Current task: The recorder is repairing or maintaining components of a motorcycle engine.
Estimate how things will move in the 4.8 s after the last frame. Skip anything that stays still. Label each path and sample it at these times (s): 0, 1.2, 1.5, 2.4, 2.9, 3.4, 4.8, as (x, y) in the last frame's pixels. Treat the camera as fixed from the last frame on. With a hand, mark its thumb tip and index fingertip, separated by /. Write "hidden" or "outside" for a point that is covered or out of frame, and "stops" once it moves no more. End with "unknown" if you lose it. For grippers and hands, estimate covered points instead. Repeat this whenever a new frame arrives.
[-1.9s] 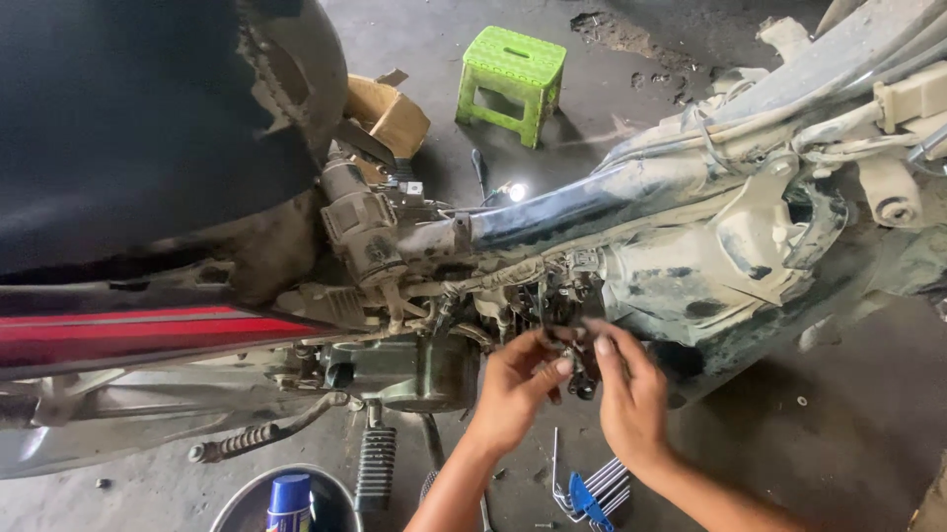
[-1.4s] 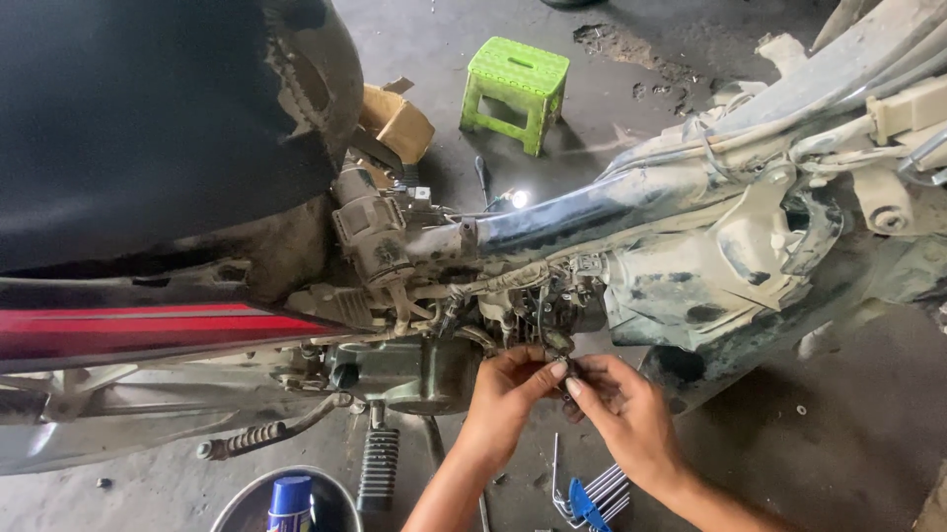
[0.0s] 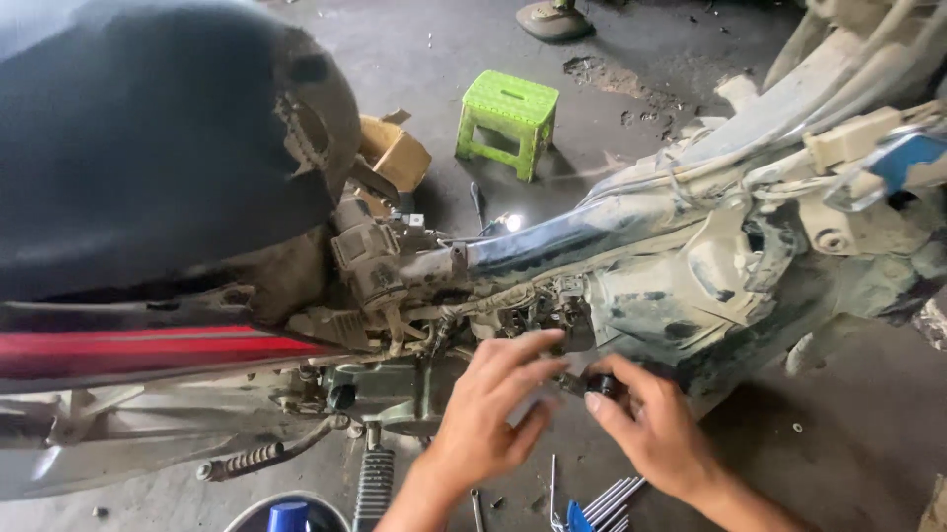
black lever assembly with cable: (598, 386) (481, 212) (495, 231) stops
small metal bolt: hidden (557, 525) hidden hidden (565, 375) hidden hidden
left hand: (548, 390)/(551, 356) (492, 245)/(467, 243) (558, 502)/(561, 493) (463, 488)/(460, 479) (547, 467)/(544, 454) (572, 412)/(526, 364) (528, 368)/(522, 338)
right hand: (593, 397)/(593, 377) (570, 374)/(562, 363) (541, 452)/(540, 445) outside (572, 390)/(579, 373) (543, 324)/(533, 310) (539, 341)/(531, 314)

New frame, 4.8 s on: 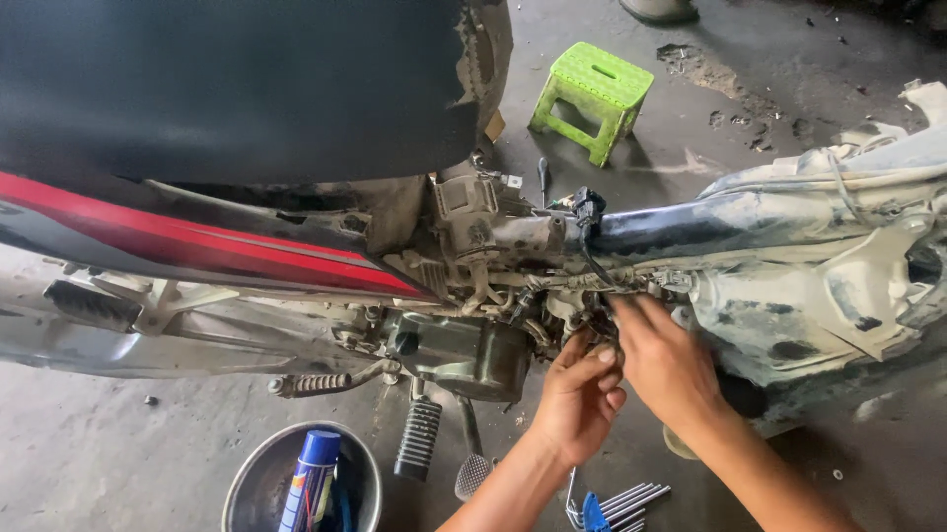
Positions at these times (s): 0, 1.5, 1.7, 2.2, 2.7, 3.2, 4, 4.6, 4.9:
left hand: (611, 353)/(603, 322) (635, 326)/(629, 311) (647, 330)/(646, 303) (613, 340)/(618, 342) (599, 357)/(617, 350) (578, 343)/(608, 337) (574, 338)/(598, 331) (557, 331)/(587, 326) (552, 318)/(573, 331)
right hand: (623, 328)/(620, 299) (649, 322)/(644, 325) (657, 316)/(649, 324) (660, 311)/(650, 321) (640, 316)/(640, 338) (639, 320)/(641, 340) (641, 318)/(639, 333) (632, 325)/(629, 314) (648, 346)/(640, 331)

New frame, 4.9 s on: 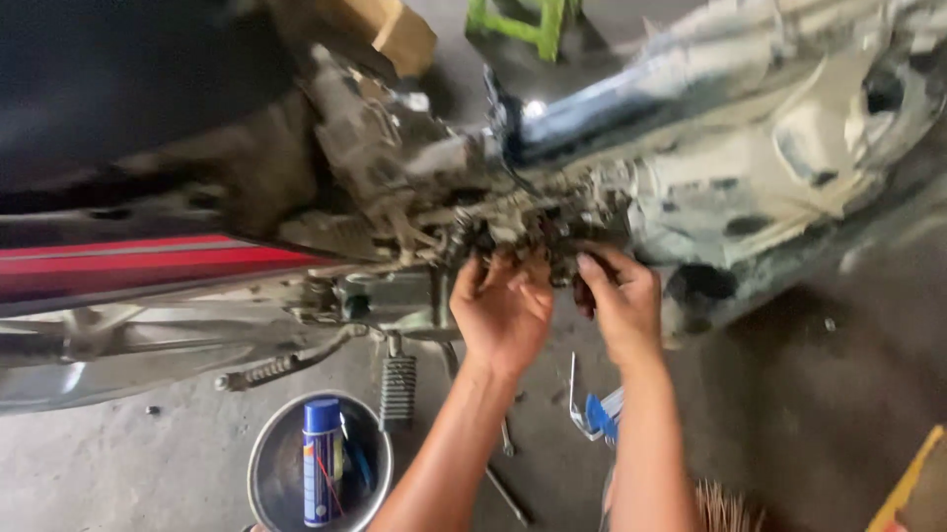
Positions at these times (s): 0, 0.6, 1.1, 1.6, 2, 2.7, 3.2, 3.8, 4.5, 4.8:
silver combination wrench: (506, 436) (506, 436) (520, 414) (536, 389) (551, 365) (643, 286) (637, 263) (632, 261) (632, 262) (648, 270)
left hand: (472, 257)/(494, 266) (474, 245)/(496, 254) (478, 250)/(501, 259) (481, 254)/(500, 268) (484, 257)/(506, 272) (489, 259)/(511, 270) (493, 263)/(515, 271) (505, 265)/(525, 259) (546, 289)/(544, 280) (584, 237)/(563, 246)
right hand: (584, 261)/(576, 247) (527, 380)/(533, 382) (503, 419)/(508, 415) (494, 420)/(512, 413) (543, 362)/(545, 363) (643, 288)/(630, 275) (627, 257)/(616, 246) (629, 256)/(614, 249) (630, 256)/(610, 255) (630, 264)/(611, 253)

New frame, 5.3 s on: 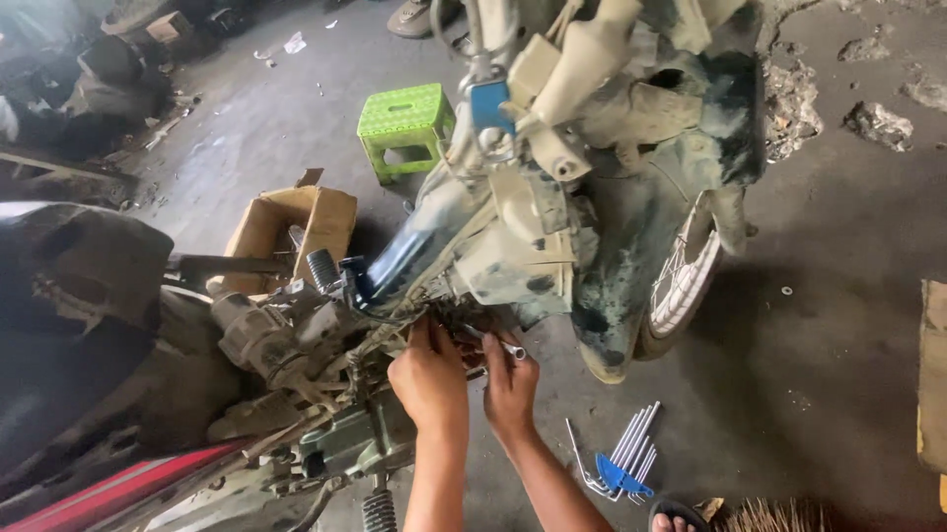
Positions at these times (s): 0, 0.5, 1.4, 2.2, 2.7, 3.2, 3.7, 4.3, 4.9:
silver combination wrench: (496, 341) (490, 344) (488, 355) stops
left hand: (435, 323)/(431, 320) (431, 319)/(425, 315) (436, 316)/(430, 320) (434, 311)/(430, 316) (430, 310)/(429, 320) (430, 308)/(429, 315) (431, 315)/(426, 309) (428, 353)/(428, 333) (440, 342)/(438, 327)
right hand: (491, 338)/(482, 330) (485, 339)/(476, 336) (477, 346)/(465, 328) stops

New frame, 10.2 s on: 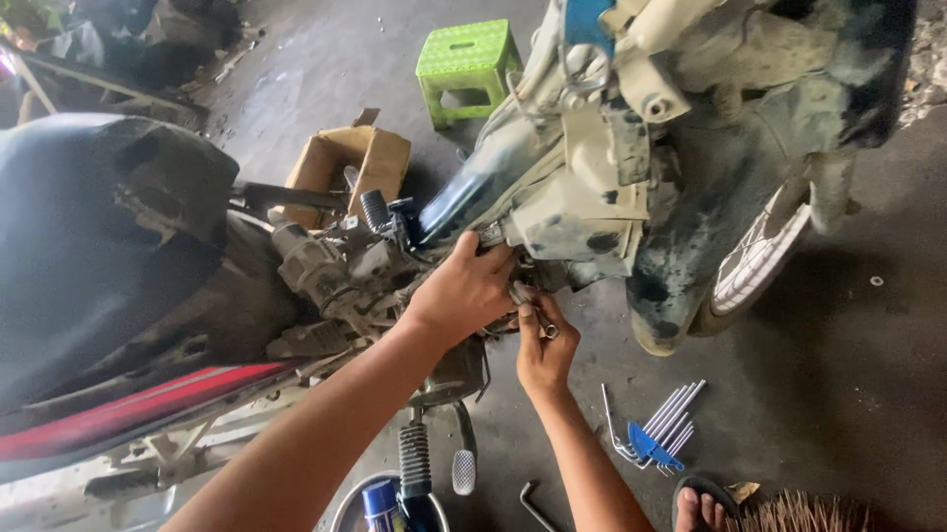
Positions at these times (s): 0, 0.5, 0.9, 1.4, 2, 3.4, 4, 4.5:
silver combination wrench: (536, 315) (536, 317) (535, 317) (547, 302) (543, 290) (531, 288) (519, 301) hidden
L-shaped socket wrench: (536, 507) (536, 507) (536, 507) (536, 507) (536, 507) (563, 466) (504, 356) (486, 285)
left hand: (495, 299)/(490, 291) (499, 299)/(497, 286) (493, 301)/(487, 290) (502, 297)/(498, 292) (500, 297)/(497, 292) (570, 468)/(559, 450) (489, 346)/(491, 344) (512, 314)/(544, 304)
right hand: (526, 305)/(522, 291) (527, 305)/(523, 292) (526, 306)/(522, 290) (540, 289)/(525, 278) (554, 284)/(537, 286) (546, 285)/(542, 269) (528, 344)/(517, 365) (498, 297)/(500, 274)

